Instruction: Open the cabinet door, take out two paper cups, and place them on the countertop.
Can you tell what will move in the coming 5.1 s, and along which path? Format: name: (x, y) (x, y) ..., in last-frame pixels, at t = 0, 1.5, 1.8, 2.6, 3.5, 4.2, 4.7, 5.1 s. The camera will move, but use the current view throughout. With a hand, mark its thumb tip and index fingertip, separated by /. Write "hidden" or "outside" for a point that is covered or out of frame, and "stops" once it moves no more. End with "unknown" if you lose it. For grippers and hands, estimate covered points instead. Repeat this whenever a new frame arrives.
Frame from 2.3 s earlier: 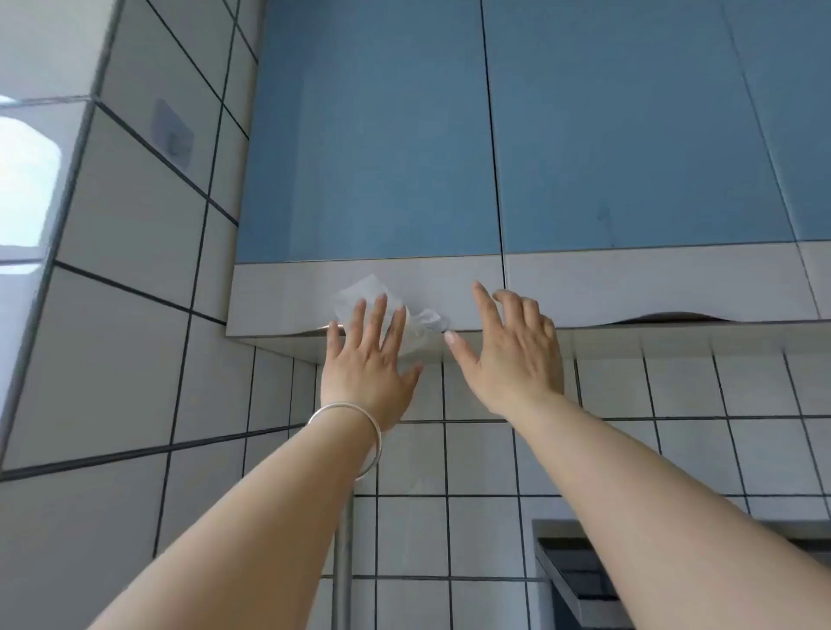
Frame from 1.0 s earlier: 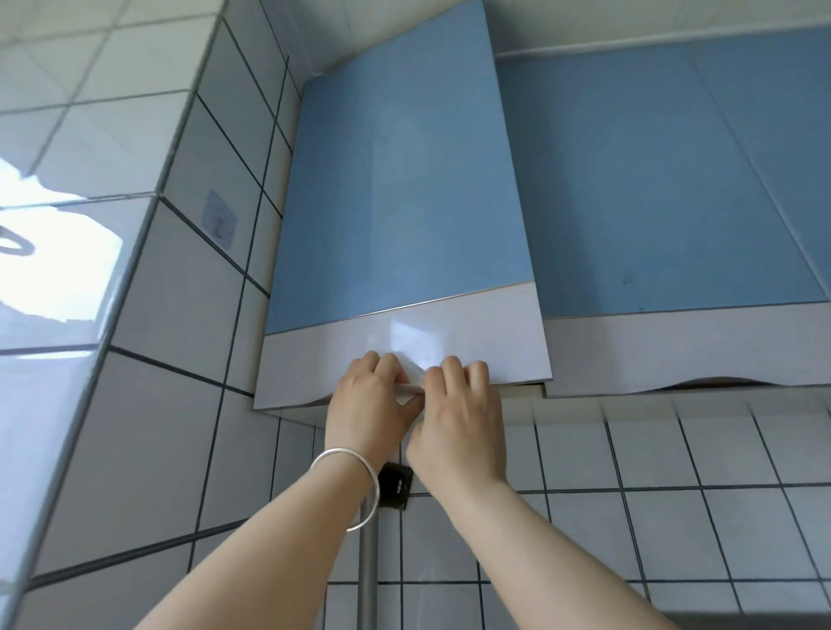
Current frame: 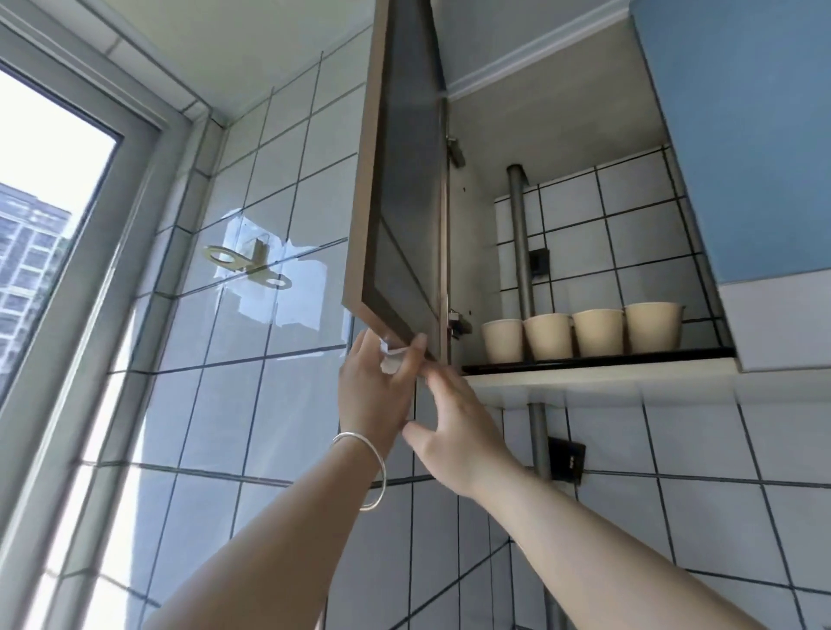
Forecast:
blue cabinet door: (403, 162) (342, 233) (342, 233) (342, 233) (342, 233) (342, 233) hidden hidden
beige paper cup: (504, 340) (504, 340) (504, 340) (506, 338) (538, 340) outside hidden hidden
beige paper cup: (548, 336) (548, 336) (548, 336) (545, 336) (600, 337) outside hidden hidden
left hand: (419, 337)/(406, 356) (497, 389)/(484, 376) (504, 345)/(484, 329) (520, 340)/(484, 317) (555, 327)/(497, 297) outside unknown
right hand: (398, 414)/(400, 350) (521, 388)/(539, 355) (561, 352)/(568, 333) (547, 311)/(558, 308) (603, 296)/(609, 291) outside unknown

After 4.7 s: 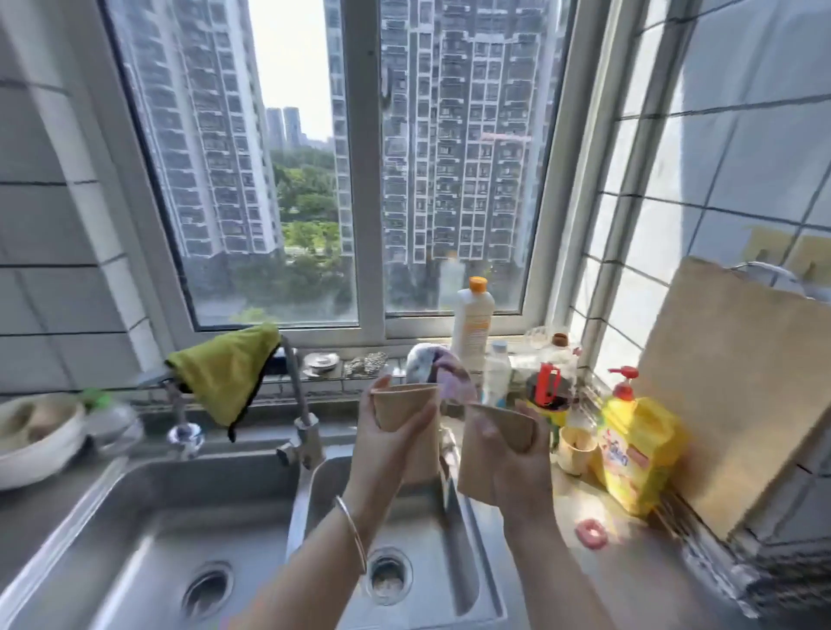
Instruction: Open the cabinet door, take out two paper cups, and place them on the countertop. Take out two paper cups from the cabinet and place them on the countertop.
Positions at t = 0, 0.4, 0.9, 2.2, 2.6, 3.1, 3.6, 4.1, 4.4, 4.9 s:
beige paper cup: (406, 429) (35, 554) outside hidden hidden hidden hidden hidden hidden hidden
beige paper cup: (493, 452) (203, 511) outside hidden hidden hidden hidden hidden hidden hidden
left hand: (444, 408)/(402, 376) (76, 506)/(15, 491) unknown
right hand: (471, 419)/(507, 402) (160, 490)/(214, 452) outside unknown

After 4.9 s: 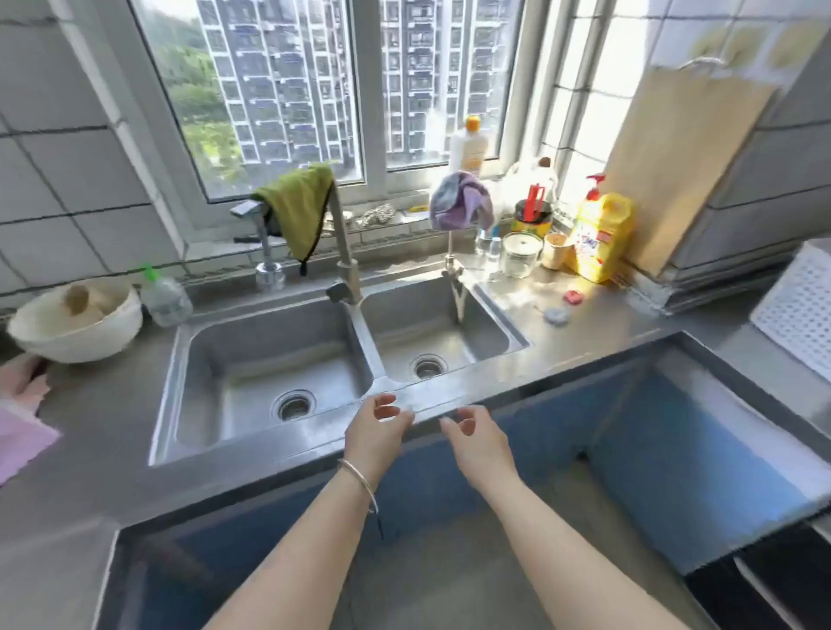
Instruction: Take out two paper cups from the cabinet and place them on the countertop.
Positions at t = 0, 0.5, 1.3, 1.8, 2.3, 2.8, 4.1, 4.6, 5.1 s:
beige paper cup: hidden hidden outside outside outside outside outside (562, 111) (138, 291)
beige paper cup: hidden hidden outside outside outside outside outside (598, 116) (234, 250)
left hand: (411, 409)/(398, 397) (805, 334)/(777, 315) outside outside outside outside outside (601, 67)/(541, 61) (158, 224)/(59, 238)
right hand: (446, 414)/(457, 407) (820, 321)/(824, 323) outside outside outside outside outside (584, 90)/(603, 67) (188, 237)/(210, 191)

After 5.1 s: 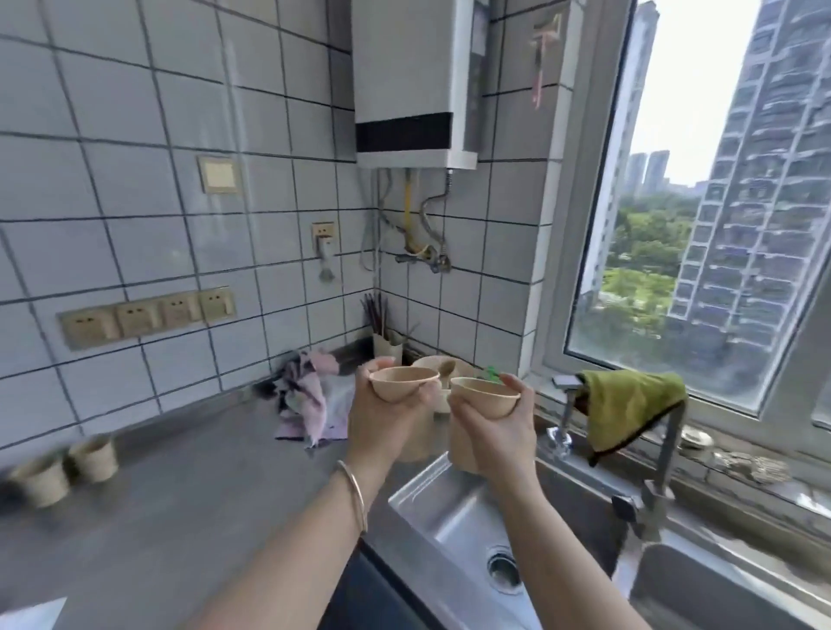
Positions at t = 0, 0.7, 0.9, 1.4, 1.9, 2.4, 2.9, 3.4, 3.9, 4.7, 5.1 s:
beige paper cup: (406, 410) (193, 391) (160, 396) (144, 409) (152, 425) (145, 432) stops
beige paper cup: (480, 421) (248, 382) (216, 384) (189, 392) (189, 408) (184, 415) stops
left hand: (440, 382)/(400, 362) (215, 365)/(181, 363) (182, 369)/(147, 368) (165, 399)/(132, 394) (174, 423)/(144, 417) (168, 436)/(135, 424) (163, 446)/(118, 456) (172, 441)/(145, 440) (340, 432)/(335, 419) unknown
right hand: (453, 397)/(497, 373) (220, 371)/(246, 363) (190, 378)/(218, 361) (170, 398)/(190, 383) (173, 422)/(189, 399) (170, 428)/(186, 407) (186, 441)/(207, 423) (190, 444)/(219, 433) (347, 435)/(381, 434) unknown

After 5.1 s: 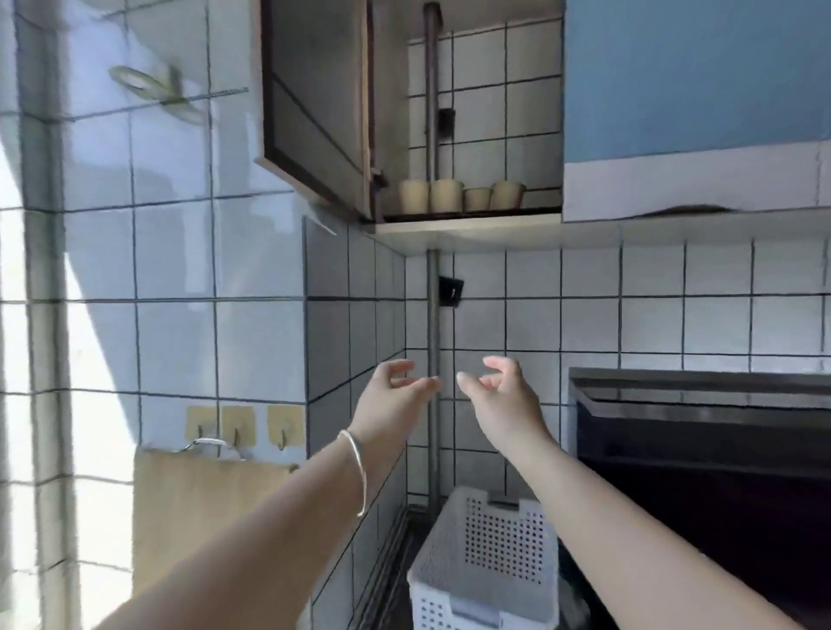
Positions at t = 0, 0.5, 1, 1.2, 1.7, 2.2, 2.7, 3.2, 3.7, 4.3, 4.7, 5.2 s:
beige paper cup: (414, 197) (414, 197) (414, 197) (420, 198) (422, 176) (400, 279) (184, 584) hidden hidden hidden hidden hidden
beige paper cup: (445, 196) (445, 196) (445, 196) (445, 197) (451, 176) (433, 287) (257, 569) hidden hidden hidden hidden hidden
left hand: (438, 374)/(418, 358) (448, 223)/(433, 215) (425, 192)/(399, 172) (432, 193)/(402, 175) (432, 160)/(393, 135) (411, 257)/(372, 242) (225, 529)/(145, 520) unknown
right hand: (463, 366)/(484, 352) (476, 203)/(485, 194) (455, 194)/(467, 176) (446, 192)/(463, 174) (443, 158)/(462, 145) (419, 264)/(441, 249) (218, 544)/(261, 494) unknown

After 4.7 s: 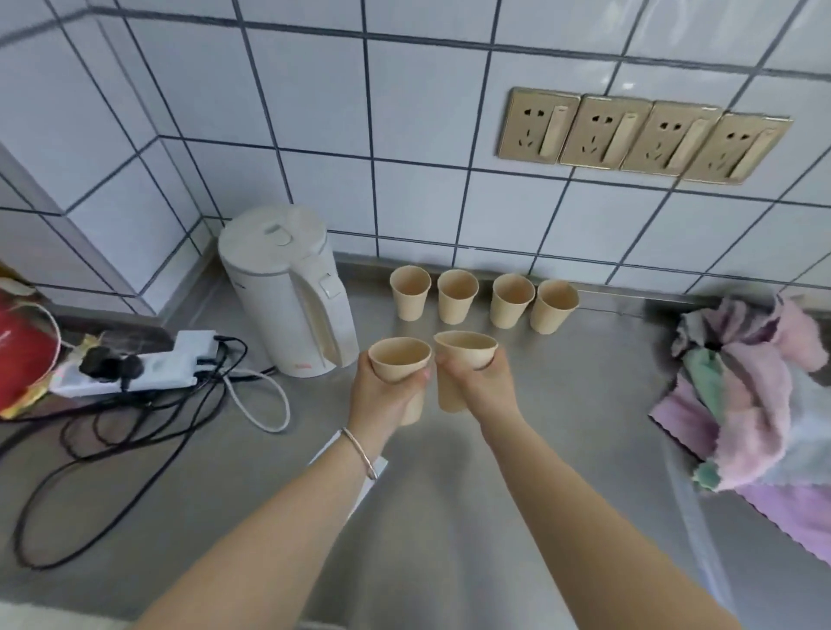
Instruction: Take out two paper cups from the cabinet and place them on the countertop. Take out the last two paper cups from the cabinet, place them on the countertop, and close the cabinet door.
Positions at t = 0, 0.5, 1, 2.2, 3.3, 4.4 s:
beige paper cup: (400, 375) (409, 313) (405, 312) (412, 363) hidden hidden
beige paper cup: (462, 368) (459, 310) (451, 303) (458, 357) hidden hidden
left hand: (441, 368)/(406, 357) (433, 336)/(401, 309) (426, 337)/(394, 311) outside unknown
right hand: (431, 353)/(460, 345) (441, 338)/(469, 314) (433, 338)/(464, 315) outside unknown

